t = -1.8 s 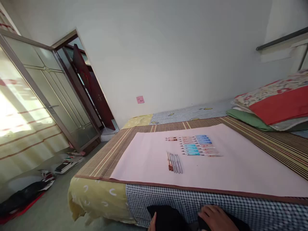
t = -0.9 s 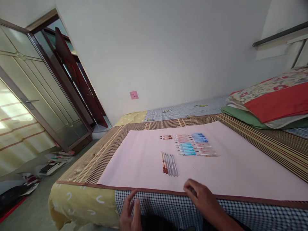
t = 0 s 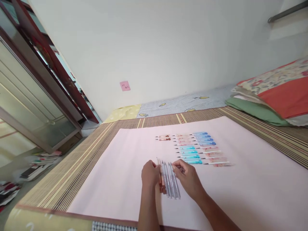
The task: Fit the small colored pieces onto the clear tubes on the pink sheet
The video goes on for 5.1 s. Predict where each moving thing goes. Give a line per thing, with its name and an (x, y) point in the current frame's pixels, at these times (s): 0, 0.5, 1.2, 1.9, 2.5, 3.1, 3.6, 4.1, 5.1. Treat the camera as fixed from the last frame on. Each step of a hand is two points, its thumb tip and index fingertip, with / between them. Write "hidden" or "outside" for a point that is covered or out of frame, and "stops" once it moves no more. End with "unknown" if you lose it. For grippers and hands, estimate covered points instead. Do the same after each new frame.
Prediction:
beige and brown pen barrel: (159, 180) (156, 180) (160, 163) (162, 167) (165, 166) (170, 170) (173, 168) (174, 165) (179, 168)
thin white pen refill tube: hidden hidden hidden hidden hidden hidden (159, 162) (164, 163) (165, 167)
left hand: (157, 165)/(156, 169) (157, 171)/(156, 172) (160, 159)/(161, 159) (161, 163)/(163, 165) (162, 161)/(165, 160) (160, 157)/(160, 165) (153, 156)/(152, 163) (162, 159)/(163, 160) (151, 156)/(153, 157)
right hand: (173, 165)/(172, 168) (172, 168)/(172, 172) (165, 167)/(163, 171) (166, 171)/(166, 183) (168, 169)/(170, 179) (168, 170)/(168, 176) (171, 168)/(172, 173) (173, 165)/(175, 170) (173, 164)/(178, 174)

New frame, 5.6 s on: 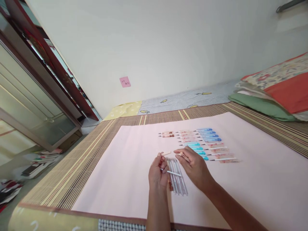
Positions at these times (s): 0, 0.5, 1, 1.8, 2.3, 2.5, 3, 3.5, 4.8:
beige and brown pen barrel: (180, 155) (174, 144) (167, 138) (168, 138) (168, 137) (168, 138) (170, 142) hidden hidden
thin white pen refill tube: (172, 173) (173, 171) (170, 170) (169, 170) (169, 170) (167, 168) (166, 164) hidden (172, 152)
left hand: (160, 153)/(161, 155) (160, 152)/(162, 153) (158, 154)/(159, 153) (156, 155)/(157, 153) (156, 154)/(157, 153) (152, 154)/(155, 153) (149, 153)/(154, 151) (149, 155)/(152, 153) (151, 156)/(154, 153)
right hand: (177, 155)/(174, 154) (175, 144)/(174, 146) (169, 137)/(170, 140) (171, 137)/(171, 138) (172, 137)/(171, 137) (171, 140)/(171, 141) (171, 162)/(175, 166) unknown

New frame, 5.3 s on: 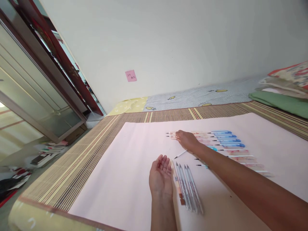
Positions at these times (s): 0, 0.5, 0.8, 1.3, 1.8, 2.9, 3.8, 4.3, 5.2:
thin white pen refill tube: (180, 155) (180, 155) (178, 146) (174, 141) stops
right hand: (177, 138)/(178, 138) (183, 150)/(184, 153) (182, 145)/(182, 147) (176, 140)/(176, 141) (181, 136)/(181, 137) (174, 140)/(172, 140) (174, 139)/(172, 139) (176, 139)/(176, 139) (177, 137)/(174, 136)

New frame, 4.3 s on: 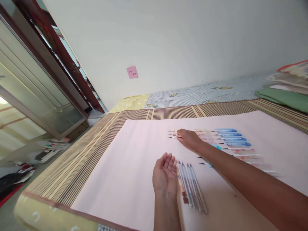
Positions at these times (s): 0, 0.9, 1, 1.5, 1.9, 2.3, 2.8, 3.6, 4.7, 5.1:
left hand: (165, 157)/(166, 154) (165, 157)/(166, 154) (165, 157)/(166, 154) (165, 156)/(166, 154) (165, 156)/(166, 153) (165, 157)/(166, 154) (160, 157)/(161, 154) (182, 152)/(179, 155) (183, 154)/(182, 156) (189, 155)/(185, 155)
right hand: (179, 137)/(179, 137) (179, 135)/(176, 133) (183, 131)/(182, 132) (190, 138)/(191, 141) (187, 138)/(187, 139) (184, 138)/(184, 136) (173, 146)/(173, 148) (182, 155)/(181, 156) (187, 157)/(186, 158) (190, 154)/(188, 160)

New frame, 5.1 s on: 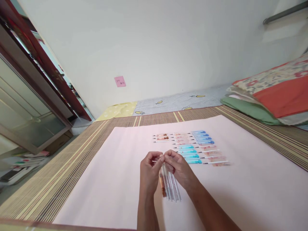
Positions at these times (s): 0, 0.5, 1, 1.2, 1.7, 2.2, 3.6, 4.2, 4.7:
beige and brown pen barrel: (161, 158) (157, 158) (157, 158) (157, 159) (158, 159) (162, 144) stops
left hand: (164, 156)/(162, 156) (151, 154)/(150, 152) (155, 155)/(153, 155) (152, 154)/(151, 154) (154, 155)/(152, 155) (146, 153)/(146, 153) (141, 154)/(142, 154) stops
right hand: (165, 154)/(165, 160) (164, 159)/(162, 159) (159, 162)/(157, 163) (160, 161)/(160, 162) (160, 161)/(159, 160) (166, 143)/(166, 146) (164, 141)/(164, 143) (170, 139)/(168, 139) (169, 143)/(172, 141)

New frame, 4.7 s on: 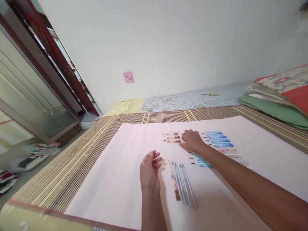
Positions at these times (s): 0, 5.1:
beige and brown pen barrel: (175, 184) (167, 176)
left hand: (154, 151)/(155, 151) (170, 175)/(165, 173)

